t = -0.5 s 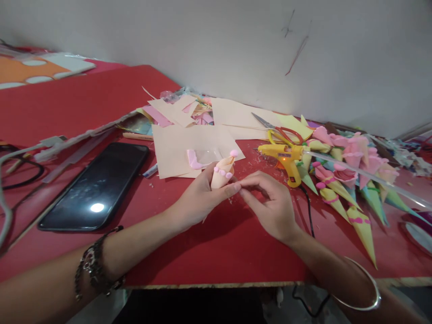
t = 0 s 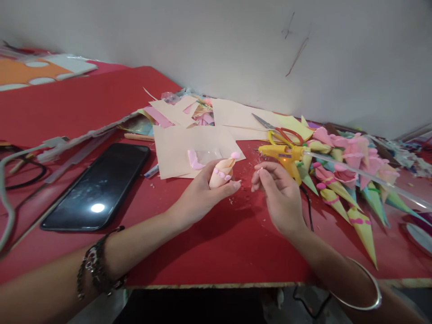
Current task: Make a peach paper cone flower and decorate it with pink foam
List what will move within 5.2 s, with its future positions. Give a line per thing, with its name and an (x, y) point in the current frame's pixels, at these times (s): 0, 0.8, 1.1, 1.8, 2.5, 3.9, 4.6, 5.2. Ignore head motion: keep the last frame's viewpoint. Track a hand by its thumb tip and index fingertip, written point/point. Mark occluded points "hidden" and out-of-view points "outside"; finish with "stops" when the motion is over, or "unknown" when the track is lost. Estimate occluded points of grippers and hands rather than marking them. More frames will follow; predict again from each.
peach paper cone with pink foam trim: (221, 175) (216, 171) (218, 170) (223, 176) (226, 192) (229, 192) (228, 190) (228, 184)
left hand: (240, 181)/(234, 165) (234, 178)/(228, 170) (236, 179)/(230, 177) (240, 179)/(233, 183) (234, 171)/(247, 188) (239, 176)/(246, 192) (245, 186)/(244, 197) (245, 193)/(242, 204)
right hand: (261, 171)/(257, 171) (248, 181)/(246, 177) (249, 182)/(241, 182) (252, 179)/(244, 172) (248, 185)/(240, 180) (242, 189)/(239, 186) (242, 188)/(238, 187) (251, 184)/(245, 176)

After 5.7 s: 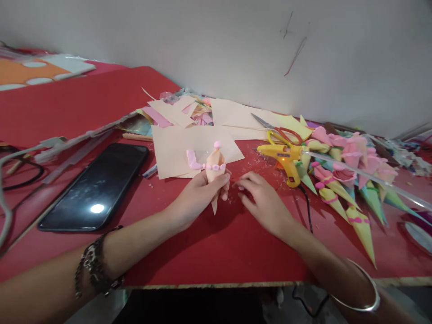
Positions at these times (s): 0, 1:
left hand: (231, 175)/(227, 190) (239, 182)/(236, 186)
right hand: (243, 194)/(230, 191) (243, 188)/(239, 173)

